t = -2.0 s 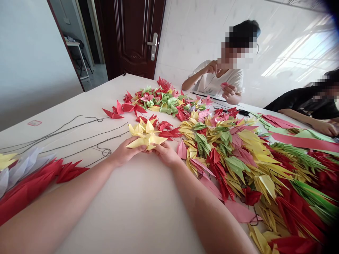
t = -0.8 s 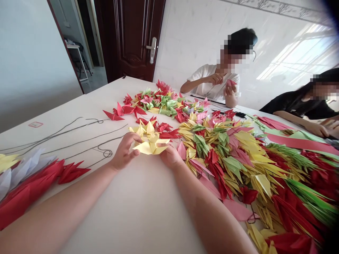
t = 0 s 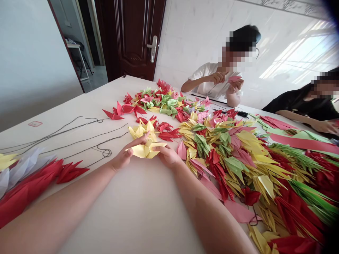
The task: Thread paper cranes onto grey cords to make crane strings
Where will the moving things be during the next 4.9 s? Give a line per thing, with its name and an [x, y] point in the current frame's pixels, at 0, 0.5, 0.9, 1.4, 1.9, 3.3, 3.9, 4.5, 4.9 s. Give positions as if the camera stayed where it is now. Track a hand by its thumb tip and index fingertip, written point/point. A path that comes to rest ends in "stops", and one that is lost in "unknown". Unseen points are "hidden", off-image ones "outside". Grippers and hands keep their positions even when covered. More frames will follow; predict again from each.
string of yellow paper cranes on grey cord: [146, 141] [143, 142] [143, 141] [132, 150] [131, 146] [149, 179] [152, 177] [147, 171] [146, 171]
left hand: [130, 149]/[150, 138] [131, 130]/[139, 130] [131, 128]/[140, 133] [148, 147]/[159, 142] [145, 197]/[138, 143] [107, 163]/[113, 151] [104, 165]/[123, 153] [94, 170]/[89, 140] [114, 172]/[105, 147]
right hand: [152, 149]/[150, 148] [148, 151]/[146, 149] [150, 145]/[152, 149] [143, 147]/[139, 156] unknown

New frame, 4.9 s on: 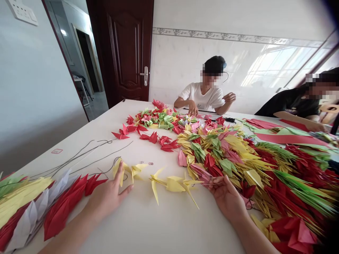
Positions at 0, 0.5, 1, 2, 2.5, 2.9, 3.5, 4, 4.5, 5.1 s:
left hand: [130, 181]/[121, 162] [143, 190]/[135, 169] [168, 209]/[161, 179] [138, 182]/[127, 160] [135, 178]/[123, 160] [142, 183]/[135, 165] [167, 201]/[158, 172] [205, 215]/[194, 179] [155, 176]/[141, 155] [146, 180]/[135, 160]
right hand: [223, 175]/[218, 183] [223, 176]/[216, 183] [224, 178]/[214, 185] [221, 178]/[212, 186] [219, 178]/[211, 186] [219, 178]/[210, 186] [219, 179]/[210, 187] stops

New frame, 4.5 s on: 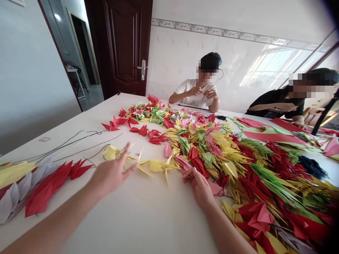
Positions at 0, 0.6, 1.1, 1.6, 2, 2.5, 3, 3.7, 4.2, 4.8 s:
left hand: [136, 165]/[125, 145] [128, 168]/[120, 151] [130, 171]/[122, 154] [136, 179]/[135, 161] [136, 178]/[134, 157] [136, 178]/[136, 160] [139, 181]/[140, 163] [138, 181]/[139, 164] [137, 181]/[139, 167] [136, 181]/[139, 168]

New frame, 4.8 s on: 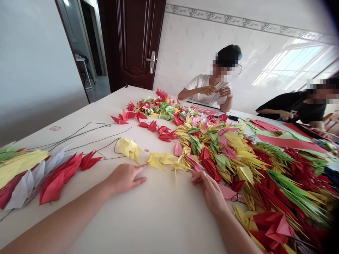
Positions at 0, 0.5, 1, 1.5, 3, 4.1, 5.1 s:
string of yellow paper cranes on grey cord: [153, 157] [153, 158] [153, 157] [153, 157] [153, 160] [153, 159] [160, 164]
left hand: [146, 177]/[148, 164] [146, 177]/[148, 166] [146, 177]/[148, 166] [146, 177]/[148, 166] [129, 149]/[124, 138] [126, 151]/[123, 153] [137, 163]/[136, 152]
right hand: [203, 173]/[194, 181] [203, 172]/[194, 181] [204, 172]/[195, 179] [207, 172]/[197, 179] [216, 169]/[208, 176] stops

